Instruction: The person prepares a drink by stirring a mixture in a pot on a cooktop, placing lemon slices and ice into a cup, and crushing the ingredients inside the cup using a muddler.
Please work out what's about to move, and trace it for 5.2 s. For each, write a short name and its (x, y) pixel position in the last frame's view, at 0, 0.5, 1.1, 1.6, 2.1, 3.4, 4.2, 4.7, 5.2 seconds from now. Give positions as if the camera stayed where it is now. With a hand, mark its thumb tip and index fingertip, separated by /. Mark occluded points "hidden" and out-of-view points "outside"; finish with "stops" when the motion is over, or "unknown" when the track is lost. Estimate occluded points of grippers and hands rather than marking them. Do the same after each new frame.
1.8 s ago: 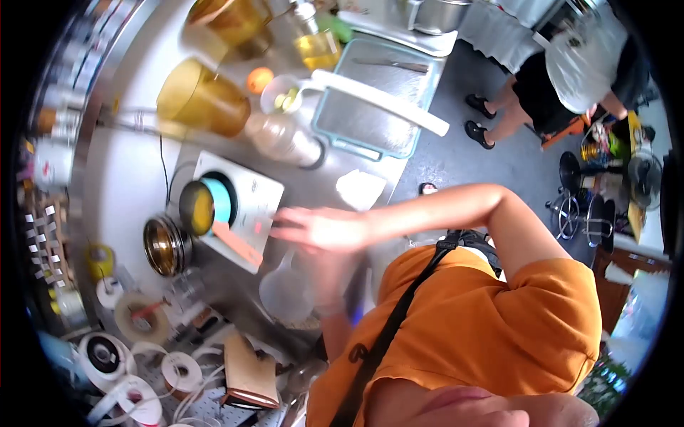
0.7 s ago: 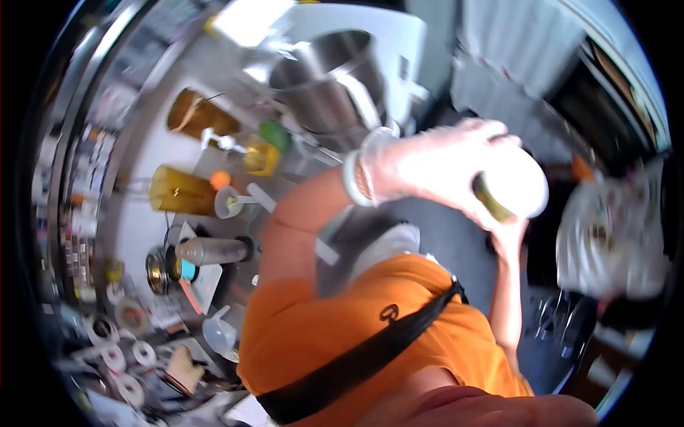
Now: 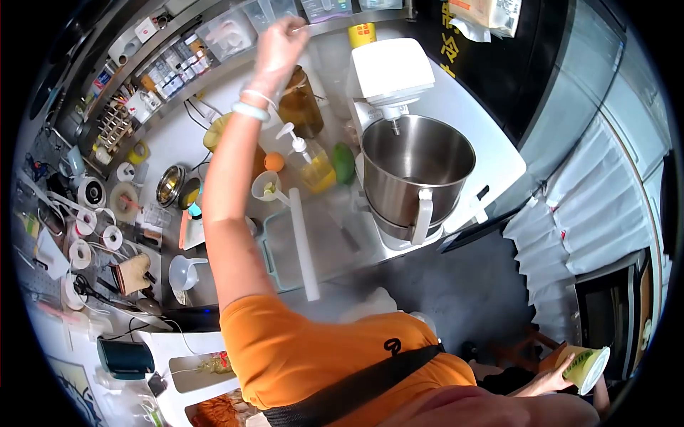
lidded cup of yellow drink: (582, 366) (583, 373) (587, 382) (603, 386) hidden hidden hidden hidden (217, 273)
thin black straw: hidden hidden hidden hidden hidden outside hidden hidden (257, 369)
glass fridge door: (572, 101) (572, 101) (572, 101) (572, 101) (572, 101) (559, 145) (559, 134) (627, 161) (627, 161)
left hand: (309, 30)/(301, 25) outside outside outside outside outside outside/(197, 426) (239, 408)/(241, 376) outside
right hand: (574, 355)/(583, 363) (590, 346)/(595, 357) (590, 355)/(594, 365) (590, 358)/(594, 367) (585, 328)/(592, 335) (493, 179)/(493, 178) (518, 215)/(517, 206) (535, 79)/(530, 83) (535, 73)/(532, 75)

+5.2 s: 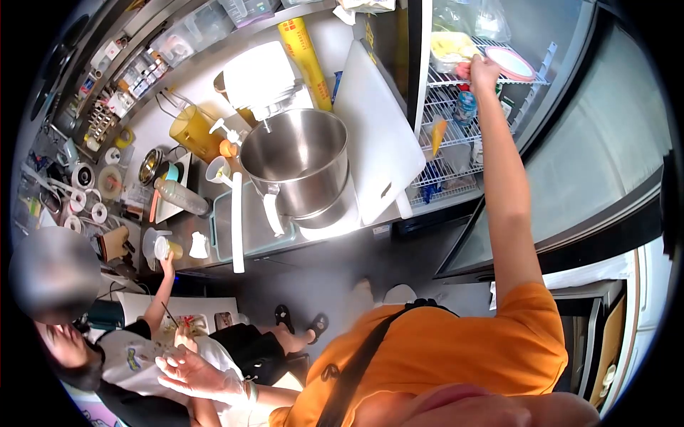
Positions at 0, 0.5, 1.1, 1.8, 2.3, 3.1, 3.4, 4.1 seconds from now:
wrapped tray of yellow fruit: (453, 50) (439, 136) (224, 272) (209, 298) (186, 281) (128, 283) stops
left hand: (164, 382)/(164, 364) (302, 303)/(308, 274) (210, 330)/(199, 313) (199, 342)/(190, 333) (175, 326)/(177, 316) (261, 309)/(261, 302) (242, 280)/(241, 276) (192, 206)/(175, 208)
right hand: (471, 54)/(470, 57) (488, 157)/(483, 140) (217, 290)/(211, 278) (285, 279)/(281, 256) (327, 286)/(324, 267) (287, 304)/(293, 307) (262, 270)/(260, 269) (248, 247)/(251, 243)

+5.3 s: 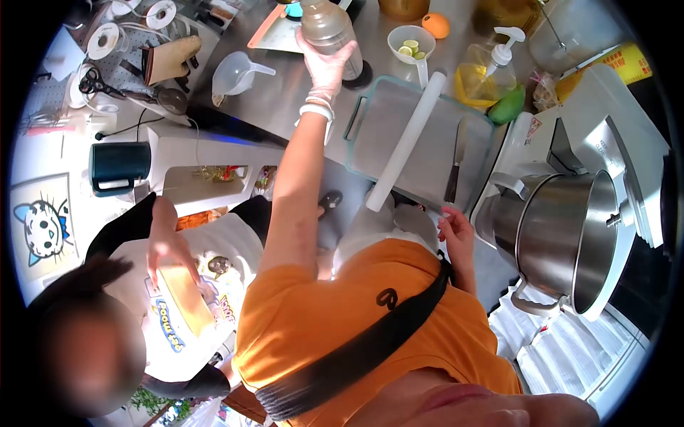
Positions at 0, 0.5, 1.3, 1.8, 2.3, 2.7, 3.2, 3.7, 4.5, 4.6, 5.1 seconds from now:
clear plastic shaker cup: (342, 51) (250, 79) (215, 102) (235, 91) (286, 98) stops
translucent domed shaker lid: (322, 18) (203, 60) (175, 99) (191, 84) (282, 89) (262, 83) (344, 75) (345, 83) stops
round black coaster: (359, 75) (359, 75) (359, 75) (323, 90) (315, 114) stops
small translucent measuring cup: (411, 46) (411, 46) (411, 46) (411, 46) (411, 46) (411, 46) (411, 46) (411, 46) (350, 45) (338, 55) (324, 68)
bunch of lime slices: (410, 49) (410, 49) (410, 49) (410, 49) (410, 49) (410, 49) (410, 49) (410, 49) (383, 73) (386, 87) (372, 103)
left hand: (358, 46)/(303, 25) (251, 72)/(209, 68) (204, 105)/(191, 94) (229, 101)/(214, 79) (295, 107)/(260, 75) (294, 102)/(268, 78) (270, 121)/(261, 82) (248, 91)/(243, 62) (309, 46)/(324, 28) (329, 64)/(345, 48) (323, 86)/(343, 73)
right hand: (440, 219)/(441, 210) (371, 143)/(374, 133) (307, 74)/(308, 66) (314, 108)/(317, 104) (275, 92)/(291, 56) (260, 109)/(248, 72) (331, 92)/(346, 63) (393, 79)/(414, 66) (355, 78)/(376, 74) (345, 92)/(367, 83) (330, 110)/(351, 97)

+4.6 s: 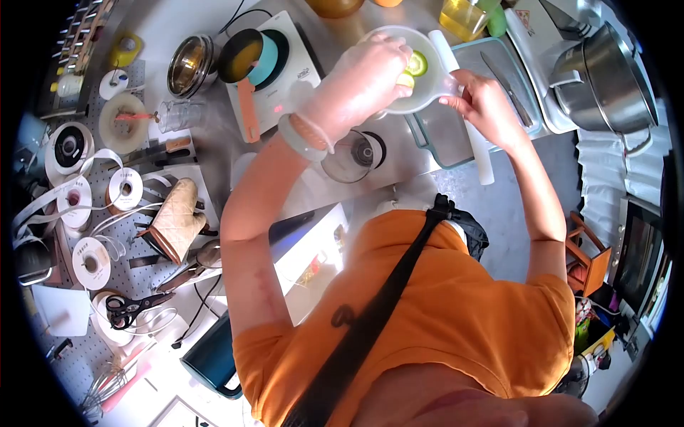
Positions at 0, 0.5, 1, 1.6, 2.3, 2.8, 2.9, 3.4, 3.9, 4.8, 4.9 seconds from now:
small translucent measuring cup: (398, 69) (404, 91) (384, 36) (374, 33) stops
bunch of lime slices: (405, 77) (404, 100) (341, 122) (367, 152) stops
teal saucepan with orange handle: (247, 58) (247, 58) (247, 58) (247, 58) (224, 70) (227, 65) stops
small pink spatula: hidden hidden hidden hidden (246, 64) (240, 56) (242, 64) (229, 61) (240, 63) (234, 67) (230, 51)
left hand: (406, 83)/(409, 57) (403, 111)/(409, 85) (346, 141)/(335, 110) (329, 164)/(316, 133) (261, 128)/(241, 125) (258, 110)/(247, 114) stops
right hand: (442, 99)/(449, 78) (448, 127)/(455, 100) (403, 62)/(418, 63) (412, 73)/(422, 52) (257, 66)/(253, 60) (243, 46)/(247, 46) (241, 51)/(245, 53) (239, 46)/(240, 48) (241, 49)/(245, 47) (236, 51)/(237, 52) (237, 37)/(237, 37)

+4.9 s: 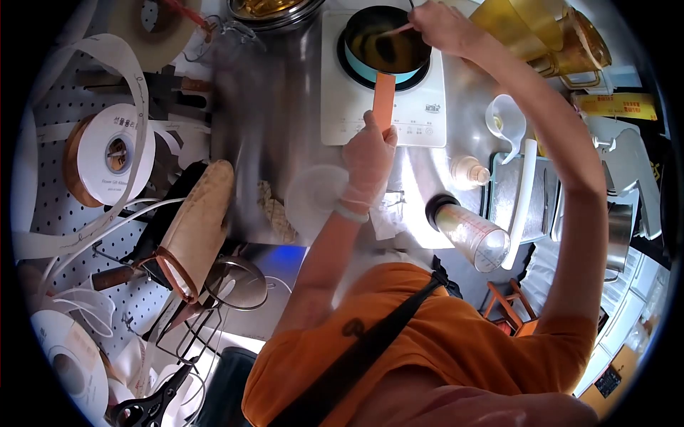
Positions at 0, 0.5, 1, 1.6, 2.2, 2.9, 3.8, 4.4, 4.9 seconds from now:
small pink spatula: (397, 30) (396, 25) (408, 24) (397, 25) (388, 17) (425, 57) (432, 57) (403, 68) (407, 65)
left hand: (392, 132)/(368, 117) (391, 131)/(370, 118) (391, 131)/(369, 117) (391, 130)/(368, 115) (389, 131)/(367, 113) (390, 131)/(367, 113) (394, 131)/(388, 132) stops
right hand: (424, 26)/(420, 24) (420, 25)/(425, 25) (426, 15)/(436, 15) (423, 19)/(428, 24) (404, 18)/(404, 14) (446, 56)/(438, 53) (449, 49)/(455, 56) (424, 77)/(417, 74) (428, 58)/(427, 59)

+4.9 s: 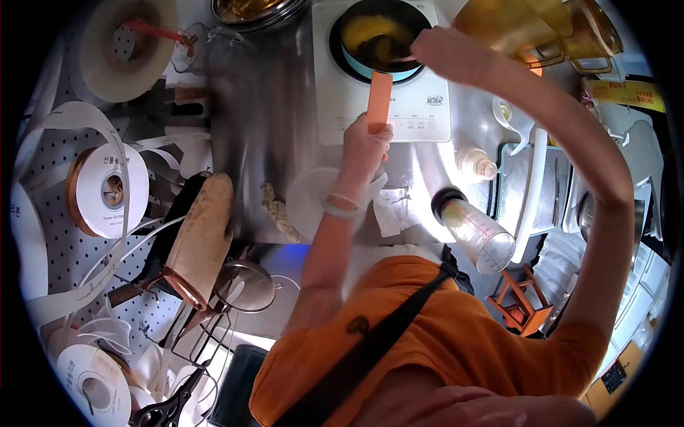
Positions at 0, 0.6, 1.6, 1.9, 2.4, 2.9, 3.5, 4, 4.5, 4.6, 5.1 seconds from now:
small pink spatula: (401, 59) (361, 11) (393, 18) (403, 59) (401, 50) (389, 30) (389, 44) (404, 36) (405, 30) (410, 15) (395, 16)
right hand: (423, 50)/(422, 51) (366, 7)/outside (406, 16)/(415, 18) (424, 54)/(417, 56) (432, 48)/(429, 49) (402, 32)/(411, 29) (418, 47)/(413, 48) (424, 26)/(433, 35) (420, 22)/(428, 19) (431, 5)/(435, 3) (408, 13)/(410, 13)

